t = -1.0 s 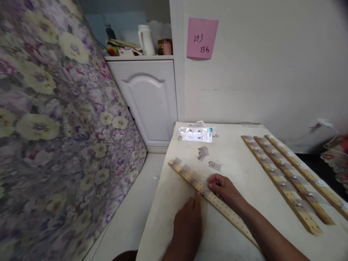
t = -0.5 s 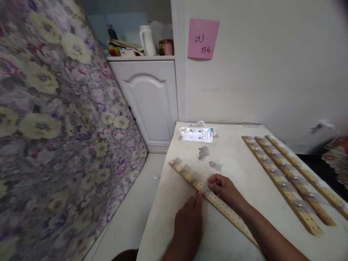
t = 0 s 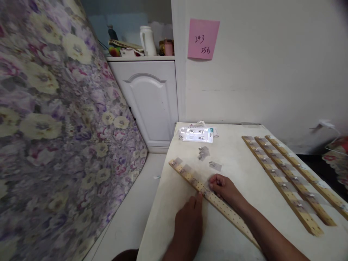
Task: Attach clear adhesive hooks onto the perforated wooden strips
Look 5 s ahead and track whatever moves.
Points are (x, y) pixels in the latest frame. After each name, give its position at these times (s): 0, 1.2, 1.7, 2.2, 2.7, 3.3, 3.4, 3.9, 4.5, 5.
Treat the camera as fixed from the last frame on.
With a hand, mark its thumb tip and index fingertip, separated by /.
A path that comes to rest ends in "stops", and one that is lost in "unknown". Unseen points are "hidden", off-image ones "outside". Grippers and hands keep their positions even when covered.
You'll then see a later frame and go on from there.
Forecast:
left hand: (193, 213)/(200, 194) (193, 212)/(201, 195) (194, 213)/(201, 194) (190, 194)/(189, 183) (190, 189)/(192, 182) (191, 188)/(192, 182) stops
right hand: (210, 185)/(211, 185) (207, 187)/(209, 184) (207, 189)/(208, 183) (204, 175)/(203, 174) (199, 176)/(200, 174) (201, 177)/(202, 175) (201, 177)/(202, 175) (199, 176)/(200, 173) (196, 178)/(199, 174) (195, 179)/(199, 174)

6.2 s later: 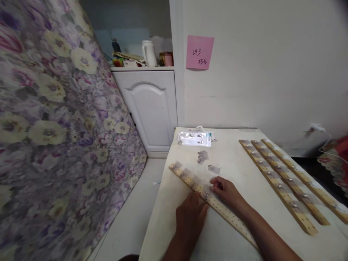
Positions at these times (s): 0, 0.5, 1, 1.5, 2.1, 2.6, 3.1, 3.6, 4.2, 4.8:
left hand: (204, 205)/(201, 197) (201, 202)/(202, 197) (202, 203)/(202, 197) (198, 204)/(202, 198) (194, 213)/(202, 197) (195, 213)/(202, 197) (195, 211)/(202, 197) (195, 210)/(202, 197) (200, 199)/(204, 197) (201, 197)/(204, 197)

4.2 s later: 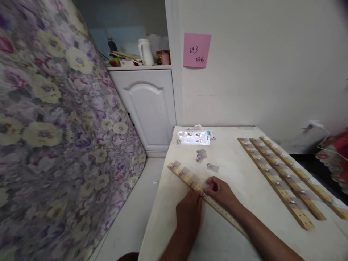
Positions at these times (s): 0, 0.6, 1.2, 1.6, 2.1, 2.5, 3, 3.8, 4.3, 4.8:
clear adhesive hook: (213, 167) (213, 167) (213, 167) (213, 167) (214, 166) (222, 177) (222, 195) (220, 197) stops
left hand: (199, 198)/(202, 196) (199, 196)/(202, 196) (198, 197)/(202, 195) (196, 198)/(199, 196) (196, 200)/(200, 202) (197, 204)/(201, 205) (211, 222)/(216, 214) (209, 221)/(216, 206) stops
right hand: (206, 190)/(207, 186) (206, 191)/(207, 186) (205, 191)/(206, 184) (218, 176)/(218, 175) (218, 170)/(220, 169) (229, 176)/(229, 178) (222, 194)/(221, 194) (220, 200)/(218, 194) stops

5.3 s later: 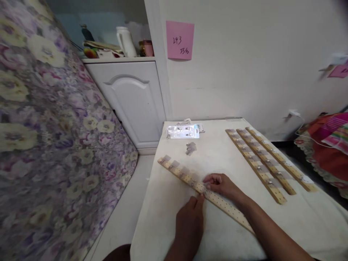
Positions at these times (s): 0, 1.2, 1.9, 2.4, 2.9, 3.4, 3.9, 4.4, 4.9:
clear adhesive hook: (192, 147) (192, 147) (192, 147) (192, 147) (190, 149) (211, 161) (226, 195) stops
left hand: (197, 208)/(202, 195) (198, 210)/(203, 197) (196, 210)/(202, 196) (193, 210)/(201, 205) (192, 209)/(200, 205) (194, 208)/(201, 205) (206, 220)/(213, 212) (208, 219)/(215, 204) (208, 220)/(216, 205)
right hand: (207, 188)/(205, 184) (206, 191)/(206, 184) (208, 183)/(208, 181) (202, 156)/(202, 156) (193, 152)/(195, 150) (215, 159)/(218, 161) (229, 193)/(226, 191) (224, 194)/(223, 192) (223, 193)/(222, 192)

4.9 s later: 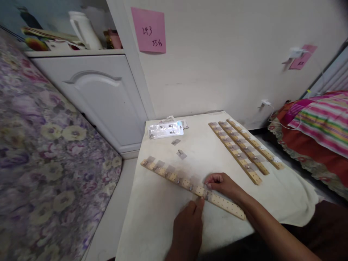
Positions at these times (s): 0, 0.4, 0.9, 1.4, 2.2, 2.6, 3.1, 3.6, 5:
clear adhesive hook: (182, 154) (182, 154) (182, 154) (182, 154) (182, 154) (182, 154) (182, 154) (178, 153) (223, 180)
left hand: (195, 216)/(202, 199) (194, 215)/(202, 198) (196, 215)/(203, 198) (195, 215)/(203, 199) (196, 214)/(203, 199) (195, 213)/(202, 197) (196, 214)/(201, 199) (196, 217)/(202, 204) (196, 218)/(203, 214)
right hand: (207, 187)/(207, 186) (207, 186)/(206, 185) (207, 186)/(205, 185) (207, 186)/(206, 186) (206, 192)/(207, 185) (208, 187)/(208, 183) (199, 163)/(199, 164) (179, 156)/(178, 152) (225, 173)/(225, 176)

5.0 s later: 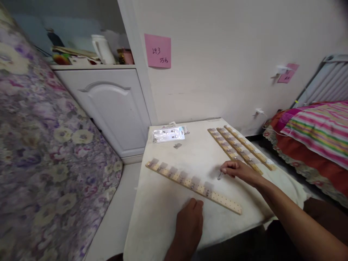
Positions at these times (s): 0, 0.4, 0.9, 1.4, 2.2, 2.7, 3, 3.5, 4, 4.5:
clear adhesive hook: (221, 173) (222, 192) stops
left hand: (198, 213)/(204, 209) (209, 219)/(215, 207) (208, 219)/(216, 201) (208, 219)/(217, 202) stops
right hand: (223, 170)/(223, 174) (219, 190)/(221, 192) (220, 189)/(221, 190) (220, 189)/(222, 190) (221, 189)/(223, 190) (221, 189)/(223, 190) (221, 190)/(224, 191) (222, 190)/(225, 191) (222, 190)/(225, 191) (222, 193)/(225, 192)

